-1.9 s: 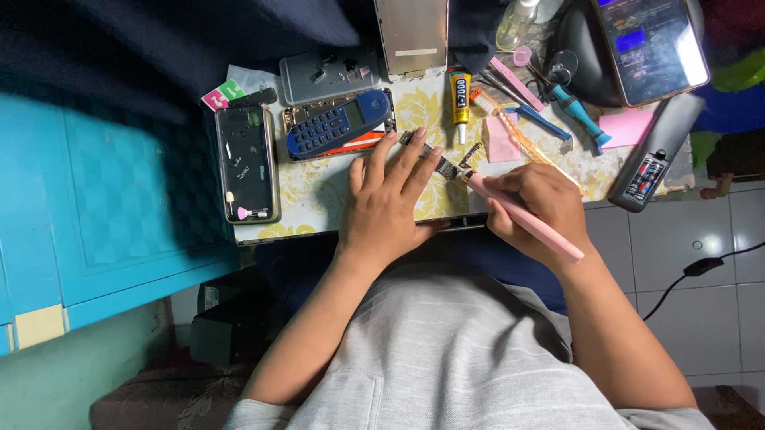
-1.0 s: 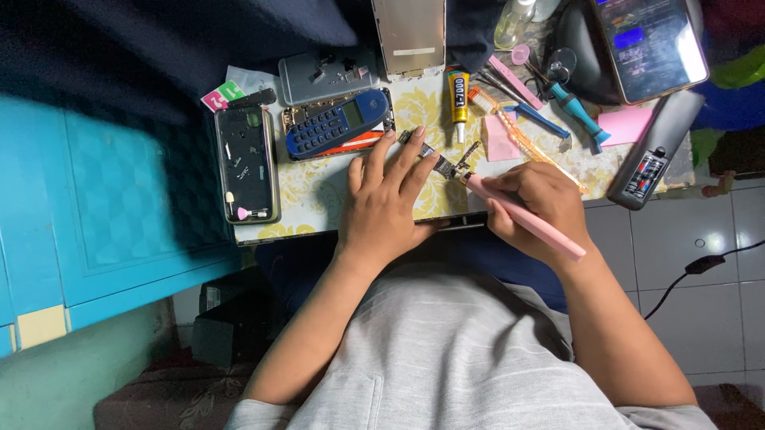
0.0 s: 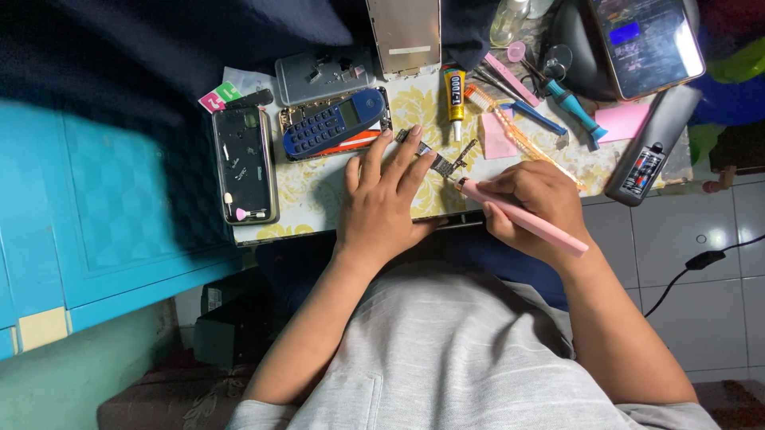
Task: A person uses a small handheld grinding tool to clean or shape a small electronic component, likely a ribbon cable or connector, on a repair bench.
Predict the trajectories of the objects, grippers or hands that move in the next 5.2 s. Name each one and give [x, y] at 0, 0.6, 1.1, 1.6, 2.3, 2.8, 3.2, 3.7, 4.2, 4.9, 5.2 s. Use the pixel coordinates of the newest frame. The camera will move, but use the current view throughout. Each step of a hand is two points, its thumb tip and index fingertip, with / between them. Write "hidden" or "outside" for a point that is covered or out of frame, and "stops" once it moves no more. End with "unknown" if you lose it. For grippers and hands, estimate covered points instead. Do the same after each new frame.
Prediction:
small metal grinding bit: [452, 179] [449, 175] [448, 175] [448, 176] [453, 176] [453, 174] [455, 171] [456, 169] [458, 171] stops

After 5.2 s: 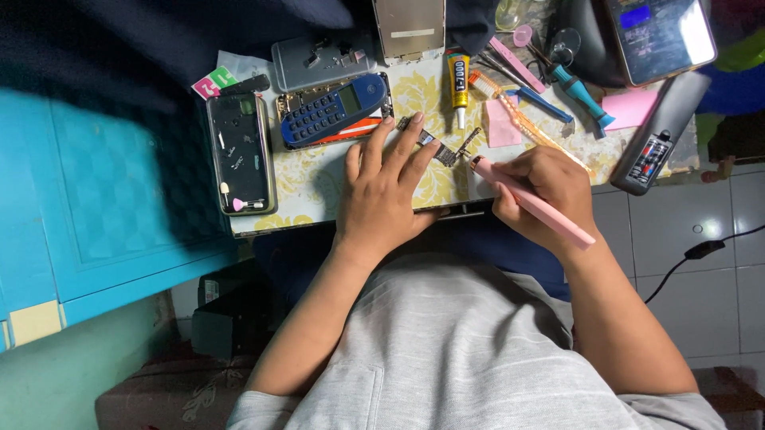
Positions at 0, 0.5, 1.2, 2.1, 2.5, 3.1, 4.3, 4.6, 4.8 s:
pink pen-shaped grinding tool: [533, 202] [537, 204] [528, 198] [513, 197] [514, 196] [514, 196] [408, 273] [397, 268] [404, 267]
small metal grinding bit: [466, 155] [469, 155] [466, 150] [450, 152] [451, 152] [452, 151] [328, 245] [362, 238] [367, 240]
left hand: [440, 201]/[438, 140] [437, 202]/[439, 140] [445, 208]/[437, 141] [445, 210]/[438, 141] [438, 211]/[437, 143] [440, 209]/[437, 140] [342, 256]/[377, 256] [386, 266]/[407, 266] [409, 269]/[423, 267]
right hand: [497, 180]/[505, 167] [503, 178]/[510, 168] [495, 177]/[505, 165] [476, 181]/[488, 167] [477, 182]/[489, 169] [479, 181]/[492, 170] [432, 292]/[411, 263] [416, 282]/[427, 304] [416, 267]/[437, 294]

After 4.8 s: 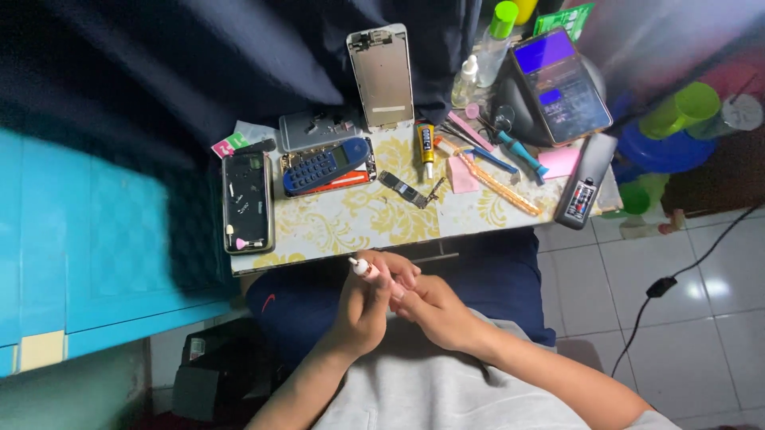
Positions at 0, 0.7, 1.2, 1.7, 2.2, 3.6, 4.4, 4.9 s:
pink pen-shaped grinding tool: [382, 282] [331, 247] [343, 251] [329, 254] [340, 241] [383, 170] stops
orange toothbrush: [488, 180] [488, 180] [486, 165] [414, 222] [420, 220] [461, 220] stops
small metal grinding bit: [351, 259] [296, 225] [346, 220] [340, 227] [344, 212] [402, 144] [398, 143] [395, 144]
left hand: [384, 274]/[397, 279] [345, 241]/[351, 254] [340, 245]/[365, 253] [331, 258]/[344, 240] [335, 238]/[353, 241] [408, 188]/[384, 179] [407, 190]/[380, 175] [406, 189]/[381, 173]
right hand: [394, 285]/[413, 312] [394, 251]/[395, 239] [497, 186]/[501, 176] [443, 219]/[424, 211] [430, 222]/[426, 216] [476, 239]/[463, 226] [480, 238]/[465, 229] [481, 236]/[471, 225]

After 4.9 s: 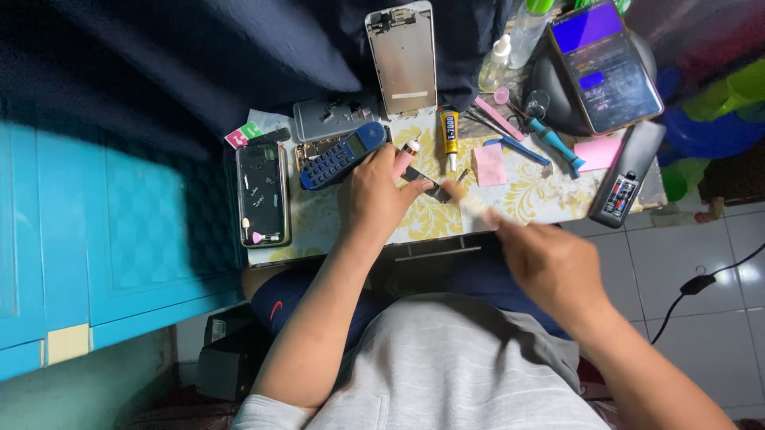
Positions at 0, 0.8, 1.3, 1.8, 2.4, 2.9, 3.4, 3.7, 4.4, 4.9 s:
pink pen-shaped grinding tool: [400, 162] [400, 161] [402, 160] [402, 163] [411, 259] [380, 304] [377, 262] [384, 251] [374, 270] [368, 255]
orange toothbrush: [493, 217] [502, 212] [489, 220] [484, 236] [518, 176] stops
left hand: [428, 186]/[402, 169] [427, 185]/[404, 167] [427, 184]/[403, 165] [429, 183]/[404, 167] [423, 265]/[404, 262] [393, 312]/[377, 298] [370, 282]/[355, 262] [366, 264]/[353, 256] [376, 289]/[388, 270] [360, 259]/[346, 261]
right hand: [509, 236]/[498, 225] [518, 228]/[507, 215] [502, 240]/[494, 228] [496, 248]/[487, 241] [449, 248]/[455, 261] [381, 291]/[407, 295] [396, 218]/[420, 253] [406, 216]/[415, 241] [390, 236]/[421, 255] [371, 220]/[404, 249]

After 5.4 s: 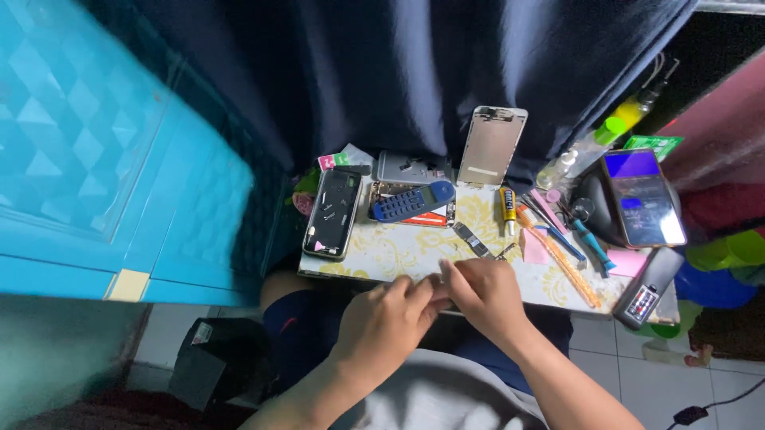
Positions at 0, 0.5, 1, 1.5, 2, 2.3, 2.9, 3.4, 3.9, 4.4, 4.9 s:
pink pen-shaped grinding tool: [435, 291] [431, 325] [428, 322] [369, 328] [300, 347] [302, 331] [296, 335] [301, 329] [309, 307] [418, 292] [414, 280]
orange toothbrush: [558, 258] [558, 258] [558, 258] [558, 258] [558, 258] [558, 258] [558, 258] [558, 258] [558, 258] [558, 258] [578, 251]
small metal grinding bit: hidden hidden hidden hidden hidden hidden hidden hidden [357, 275] [454, 286] [449, 271]
left hand: [442, 301]/[434, 278] [436, 329]/[448, 329] [429, 326]/[445, 319] [380, 324]/[385, 336] [298, 340]/[317, 356] [301, 327]/[324, 333] [298, 329]/[320, 330] [303, 325]/[324, 325] [342, 297]/[337, 291] [447, 286]/[437, 306] [439, 278]/[442, 295]
right hand: [443, 264]/[463, 297] [455, 291]/[472, 319] [455, 286]/[465, 315] [377, 244]/[397, 248] [323, 241]/[321, 233] [334, 248]/[333, 244] [334, 244]/[341, 243] [345, 230]/[344, 234] [368, 280]/[360, 268] [475, 283]/[482, 258] [593, 270]/[598, 269]

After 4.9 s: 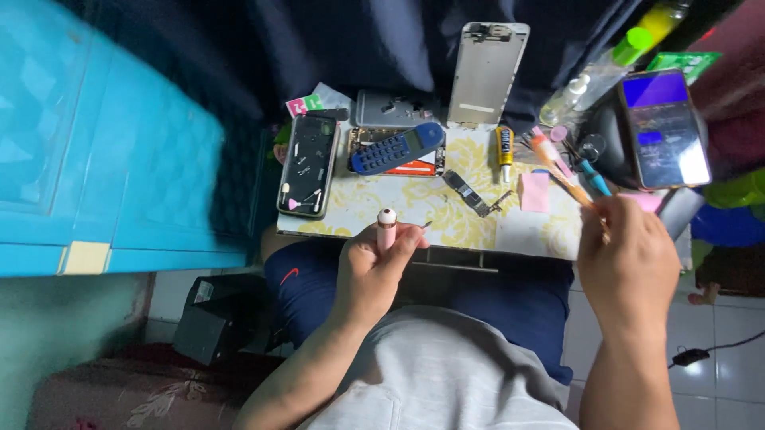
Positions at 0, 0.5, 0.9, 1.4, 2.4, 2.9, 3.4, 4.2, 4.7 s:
pink pen-shaped grinding tool: [386, 236] [375, 240] [374, 242] [376, 248] [344, 289] [302, 277] [315, 280] [272, 296] [260, 298]
orange toothbrush: [578, 193] [484, 261] [462, 265] [518, 230] [544, 218] stops
small metal grinding bit: [426, 225] [417, 228] [417, 233] [417, 239] [375, 273] [354, 231] [334, 260] hidden hidden
left hand: [413, 233]/[419, 250] [401, 233]/[411, 257] [406, 237]/[415, 249] [408, 240]/[413, 256] [373, 278]/[374, 287] [322, 265]/[323, 266] [334, 268]/[333, 269] [289, 284]/[293, 276] [276, 285]/[280, 278]
right hand: [594, 214]/[599, 213] [497, 276]/[482, 276] [473, 271]/[461, 281] [533, 251]/[520, 255] [386, 278]/[375, 271] [368, 230]/[367, 227] [339, 251]/[332, 248] [288, 190]/[290, 186] [290, 200]/[291, 196]

